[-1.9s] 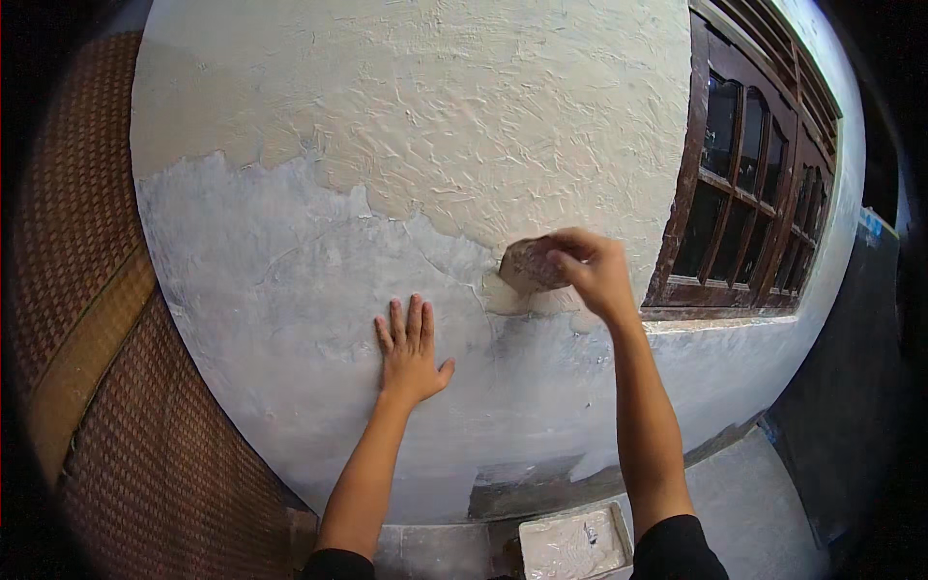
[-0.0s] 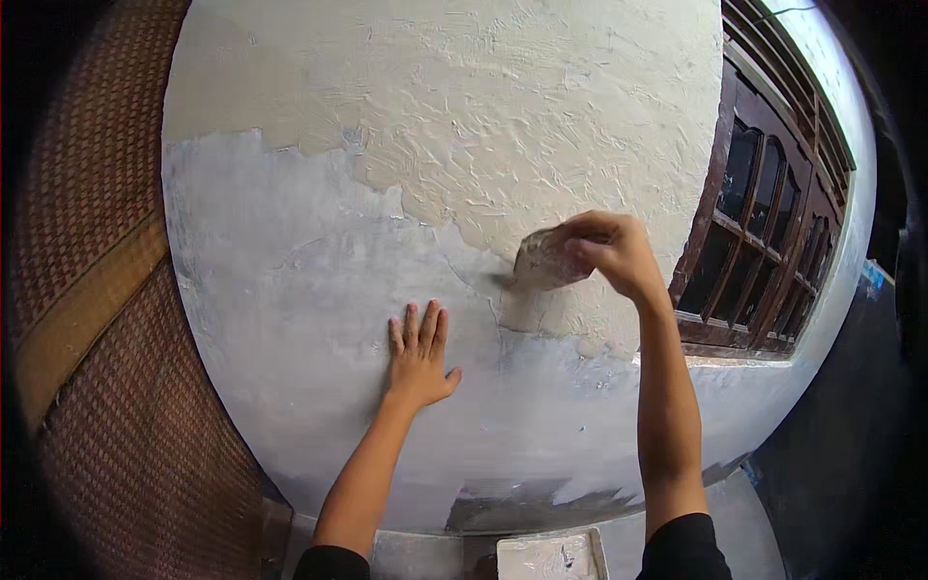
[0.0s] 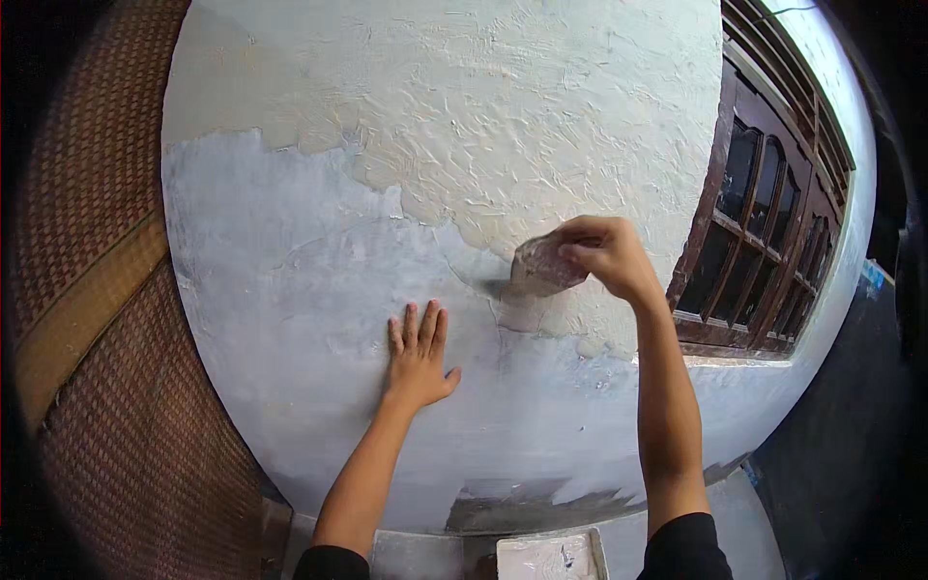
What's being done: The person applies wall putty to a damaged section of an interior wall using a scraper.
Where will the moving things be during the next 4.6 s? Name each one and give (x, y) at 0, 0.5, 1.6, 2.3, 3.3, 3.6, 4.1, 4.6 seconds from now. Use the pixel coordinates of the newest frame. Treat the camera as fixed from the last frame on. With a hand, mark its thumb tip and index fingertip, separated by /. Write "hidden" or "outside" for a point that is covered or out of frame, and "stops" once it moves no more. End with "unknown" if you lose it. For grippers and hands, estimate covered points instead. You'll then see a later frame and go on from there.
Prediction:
red plastic putty scraper: (548, 265) (556, 253) (541, 343) (565, 340) (554, 337) (556, 335) (562, 343) (579, 350)
right hand: (575, 250)/(563, 234) (574, 246)/(565, 230) (565, 354)/(574, 347) (580, 350)/(589, 342) (579, 347)/(590, 338) (580, 346)/(592, 338) (584, 348)/(595, 340) (594, 357)/(602, 350)

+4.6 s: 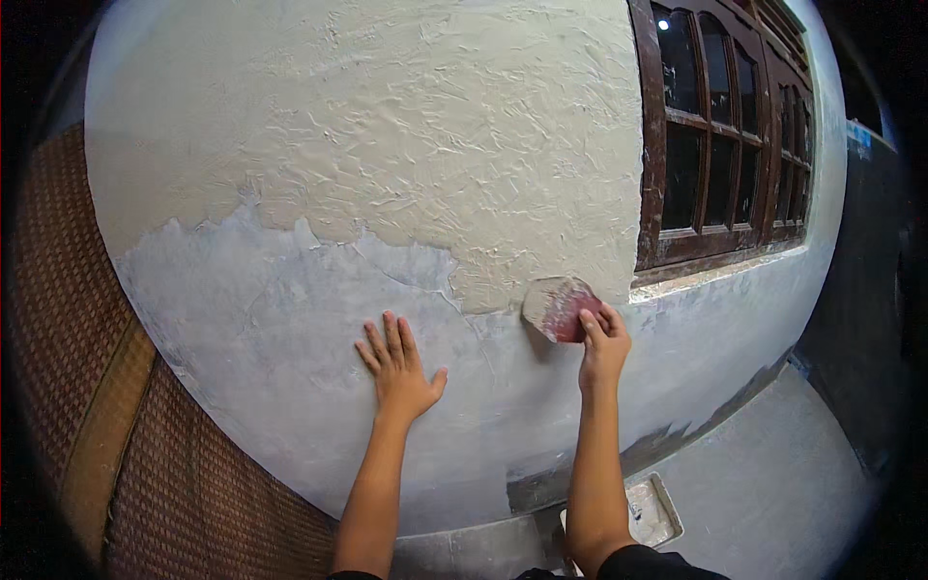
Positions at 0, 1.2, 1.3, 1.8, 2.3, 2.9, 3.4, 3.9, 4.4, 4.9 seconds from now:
red plastic putty scraper: (561, 309) (534, 282) (552, 266) (545, 293) (593, 290) (562, 272) (601, 254) (633, 278) (650, 378) (640, 411)
right hand: (579, 312)/(588, 301) (564, 265)/(562, 250) (573, 258)/(571, 242) (577, 285)/(580, 270) (611, 290)/(620, 276) (592, 265)/(598, 249) (614, 253)/(618, 238) (659, 278)/(663, 264) (668, 376)/(672, 368) (655, 411)/(657, 407)

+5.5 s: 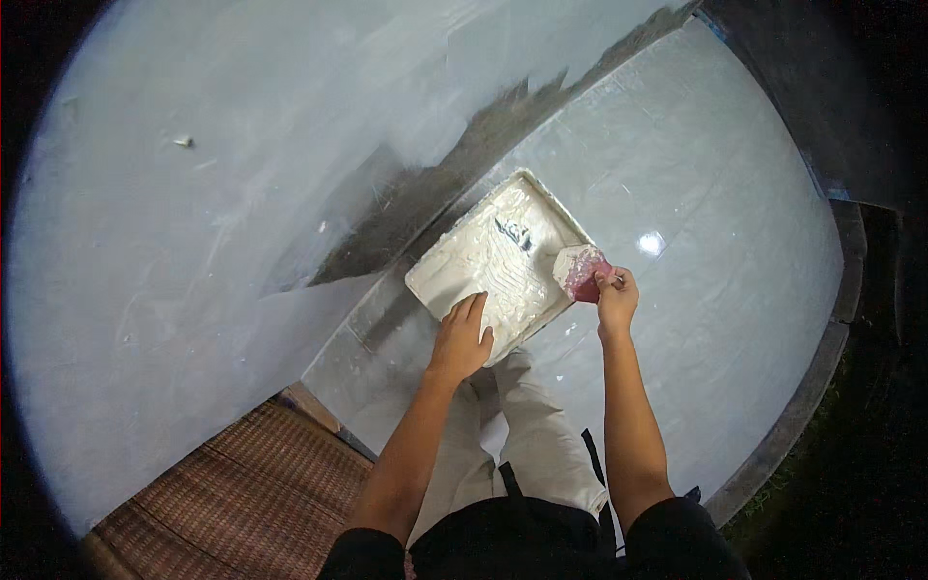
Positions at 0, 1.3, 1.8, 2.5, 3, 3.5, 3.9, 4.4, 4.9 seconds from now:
red plastic putty scraper: (581, 273) (508, 255) (508, 252) (517, 236) (512, 236) (500, 285) (153, 367) hidden hidden
left hand: (488, 331)/(481, 294) (459, 325)/(449, 291) unknown
right hand: (598, 274)/(604, 271) (524, 252)/(525, 248) (522, 247)/(519, 245) (536, 240)/(535, 234) (537, 237)/(535, 227) (544, 294)/(544, 266) (214, 431)/(229, 383) unknown

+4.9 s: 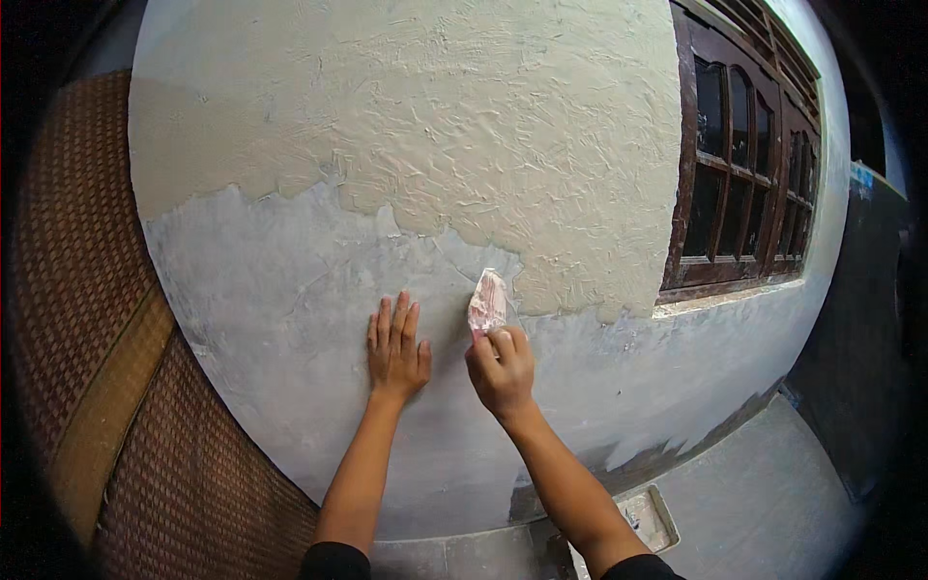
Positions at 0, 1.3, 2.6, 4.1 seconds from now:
red plastic putty scraper: (487, 304) (482, 333) (556, 261) (525, 275)
right hand: (476, 344)/(482, 345) (463, 375)/(460, 360) (580, 259)/(583, 241) (555, 251)/(544, 229)

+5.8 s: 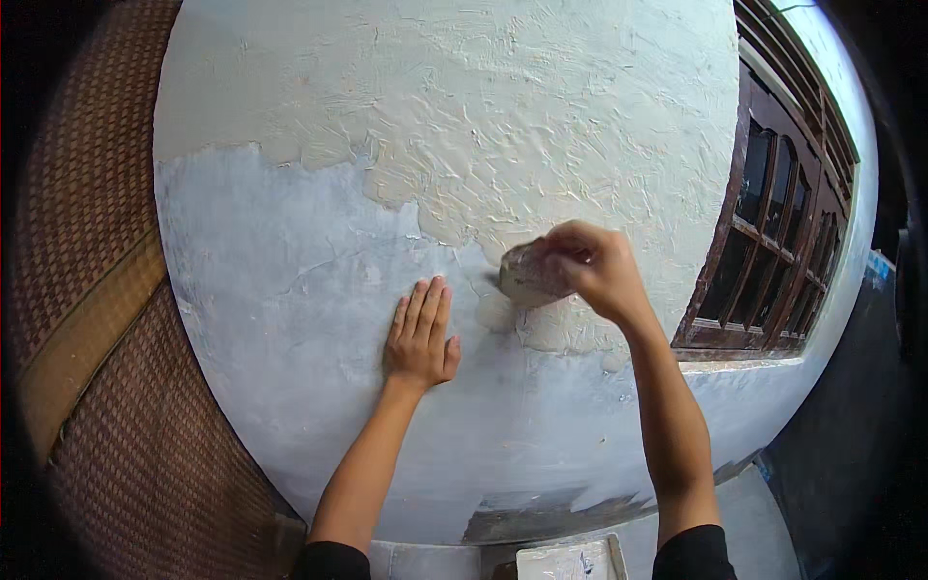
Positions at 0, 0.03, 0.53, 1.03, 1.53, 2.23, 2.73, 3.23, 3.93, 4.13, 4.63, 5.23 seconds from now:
red plastic putty scraper: (535, 273) (543, 265) (576, 281) (535, 307) (583, 301) (571, 312) (553, 303) (579, 314) (573, 335) (555, 324) (571, 328) (567, 328)
right hand: (565, 257)/(559, 240) (569, 254)/(566, 236) (598, 283)/(604, 272) (571, 306)/(581, 294) (600, 306)/(612, 297) (587, 315)/(599, 304) (584, 303)/(595, 290) (596, 316)/(609, 308) (588, 343)/(603, 336) (578, 336)/(595, 329) stops

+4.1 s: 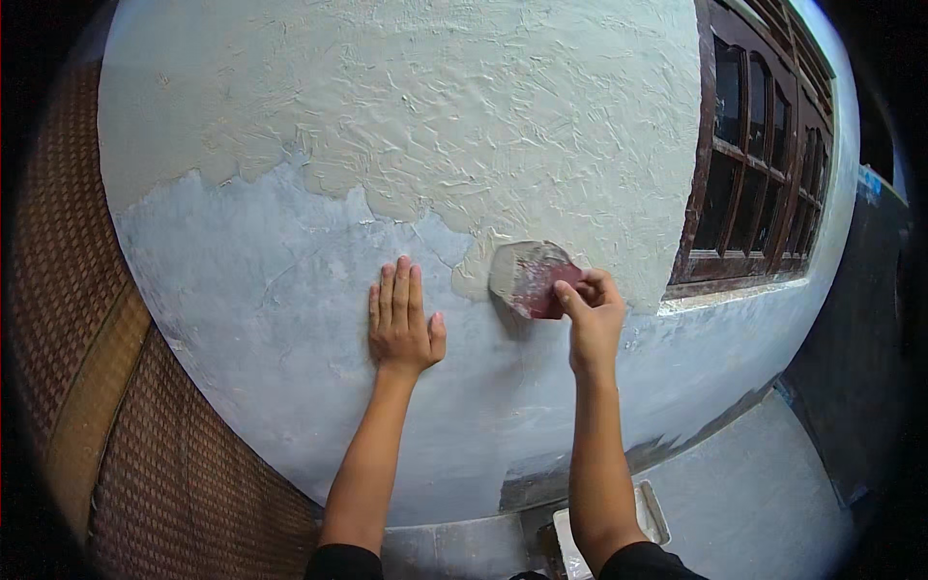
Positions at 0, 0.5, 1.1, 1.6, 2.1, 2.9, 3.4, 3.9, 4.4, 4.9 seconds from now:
red plastic putty scraper: (534, 280) (550, 281) (546, 283) (540, 284) (543, 282) (551, 266) (545, 262) (560, 251) (529, 268) (566, 254)
right hand: (560, 288)/(577, 278) (571, 285)/(586, 274) (568, 287)/(584, 276) (564, 293)/(579, 286) (570, 287)/(586, 274) (578, 264)/(585, 249) (577, 256)/(581, 242) (584, 249)/(587, 232) (567, 255)/(569, 238) (589, 249)/(590, 232)

